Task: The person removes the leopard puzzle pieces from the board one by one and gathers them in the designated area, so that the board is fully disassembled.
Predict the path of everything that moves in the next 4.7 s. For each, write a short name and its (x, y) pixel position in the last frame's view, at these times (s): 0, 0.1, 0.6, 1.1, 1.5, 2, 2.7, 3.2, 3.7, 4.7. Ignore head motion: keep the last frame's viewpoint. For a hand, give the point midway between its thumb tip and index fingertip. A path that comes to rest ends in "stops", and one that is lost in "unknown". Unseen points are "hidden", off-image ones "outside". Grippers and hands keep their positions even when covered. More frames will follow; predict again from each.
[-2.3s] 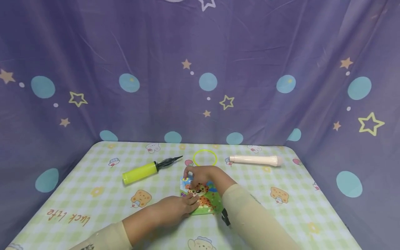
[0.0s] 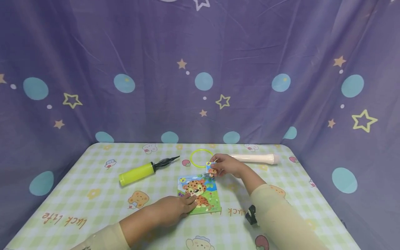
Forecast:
puzzle corner piece with sky, bee and leopard ear: (212, 170) (217, 169) (226, 178) stops
right hand: (205, 165) (210, 166) (220, 175) (220, 175) (215, 171) (187, 184) (188, 186) (188, 186) (188, 186) (189, 183)

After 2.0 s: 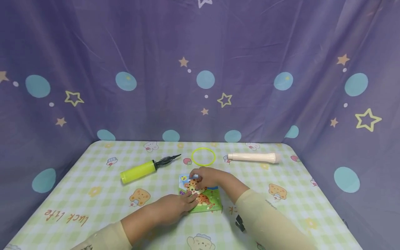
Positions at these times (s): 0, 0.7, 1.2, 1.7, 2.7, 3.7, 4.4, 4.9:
right hand: (188, 182) (189, 185) (189, 185) (189, 184) (190, 181) (194, 178) (194, 178) (196, 174)

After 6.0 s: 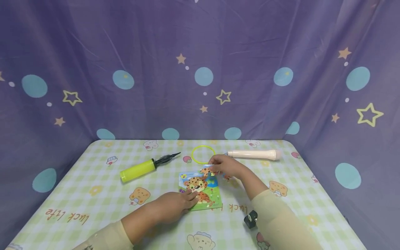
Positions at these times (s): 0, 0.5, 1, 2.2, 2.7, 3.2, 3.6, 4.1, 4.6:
puzzle edge piece with leopard forehead: (208, 172) (233, 171) (240, 174) hidden hidden hidden hidden hidden (240, 174)
puzzle corner piece with sky and tree: hidden (209, 175) (209, 175) (209, 175) (209, 175) (207, 176) (207, 175) (208, 173) (230, 163)
right hand: (205, 168) (228, 167) (237, 171) (216, 169) (200, 183) (200, 182) (199, 179) (201, 175) (221, 163)

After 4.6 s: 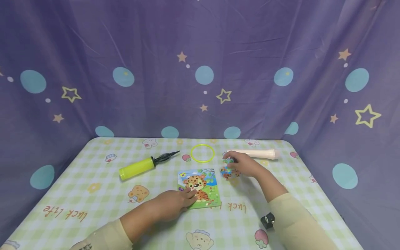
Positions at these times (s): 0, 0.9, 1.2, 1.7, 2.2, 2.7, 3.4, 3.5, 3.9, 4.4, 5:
puzzle corner piece with sky and tree: (229, 162) (253, 171) stops
puzzle edge piece with pond and grass: (211, 184) (211, 184) (211, 184) (211, 184) (211, 184) (208, 185) (209, 185) (209, 184) (211, 184) (231, 181) (256, 185)
right hand: (220, 162) (247, 169) (246, 170) (218, 169) (198, 191) (198, 190) (198, 189) (198, 187) (203, 186) (223, 177) (249, 180)

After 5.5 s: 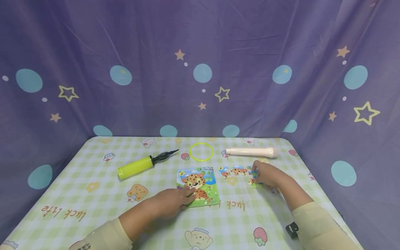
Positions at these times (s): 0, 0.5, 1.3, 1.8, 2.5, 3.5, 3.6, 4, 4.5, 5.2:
puzzle piece with leopard face: (197, 185) (197, 185) (196, 185) (196, 185) (197, 182) (226, 165) (231, 168) (241, 182) stops
right hand: (248, 176) (236, 164) (193, 185) (194, 185) (194, 182) (224, 163) (228, 166) (239, 178) (239, 180) (242, 182)

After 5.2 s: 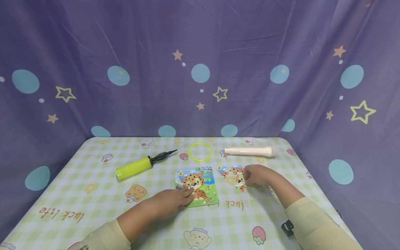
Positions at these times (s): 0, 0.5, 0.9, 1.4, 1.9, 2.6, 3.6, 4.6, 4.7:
puzzle edge piece with purple flower and grass: (180, 185) (180, 185) (180, 185) (180, 185) (182, 186) (183, 185) (224, 182) stops
left hand: (186, 203) (187, 202) (186, 197) (178, 184) (178, 188) (178, 188) unknown
right hand: (241, 181) (236, 175) (216, 171) (191, 176) (182, 185) (182, 183) (221, 176) stops

